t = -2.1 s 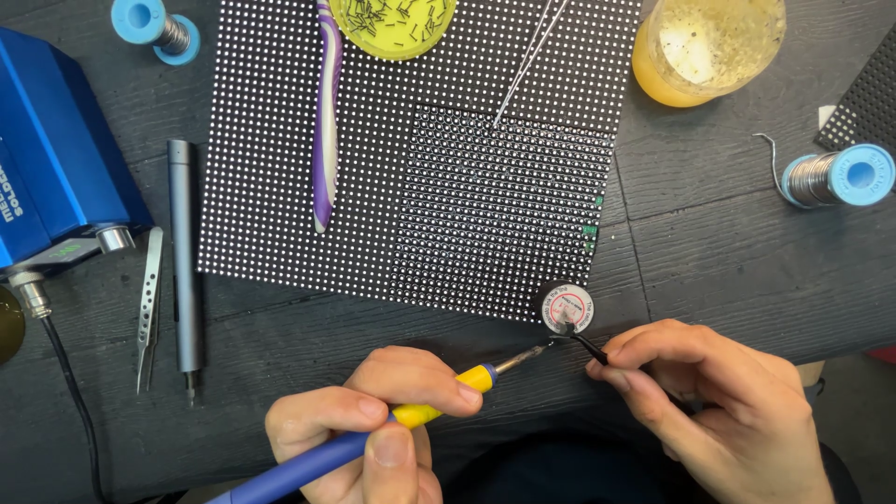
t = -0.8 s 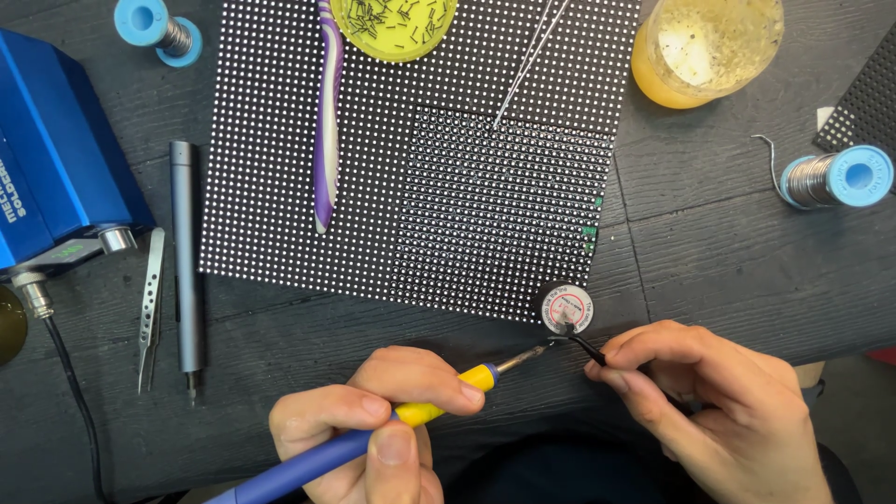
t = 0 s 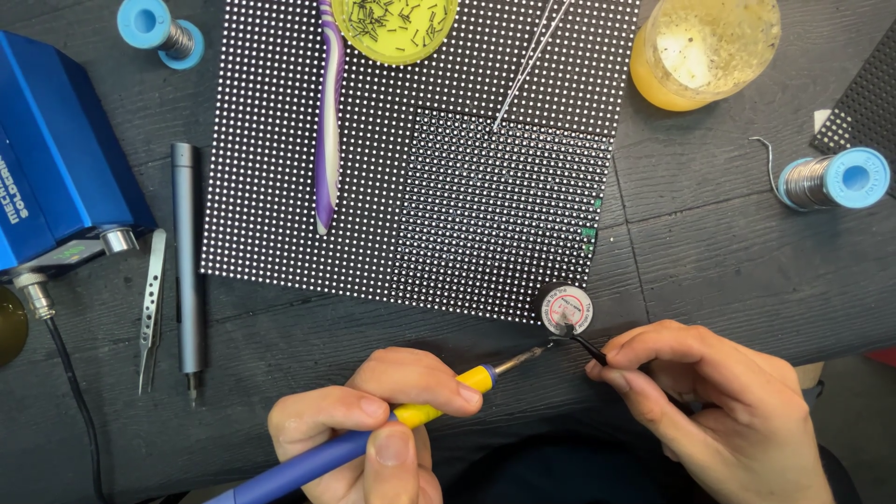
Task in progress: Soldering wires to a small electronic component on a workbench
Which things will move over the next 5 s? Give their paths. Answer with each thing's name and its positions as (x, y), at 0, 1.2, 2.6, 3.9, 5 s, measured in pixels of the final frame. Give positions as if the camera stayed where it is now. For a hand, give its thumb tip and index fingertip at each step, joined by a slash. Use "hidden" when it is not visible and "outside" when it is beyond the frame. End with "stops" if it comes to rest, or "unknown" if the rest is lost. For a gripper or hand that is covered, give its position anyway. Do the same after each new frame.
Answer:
blue and yellow soldering iron: (393, 420) outside outside hidden outside
black tweezers: (599, 357) (632, 391) hidden hidden outside
small round tin with red and white label: (566, 311) (566, 311) (566, 311) (566, 311) (634, 409)
left hand: (385, 423)/(369, 415) outside outside unknown
right hand: (623, 381)/(616, 362) (622, 414)/(636, 381) outside outside outside

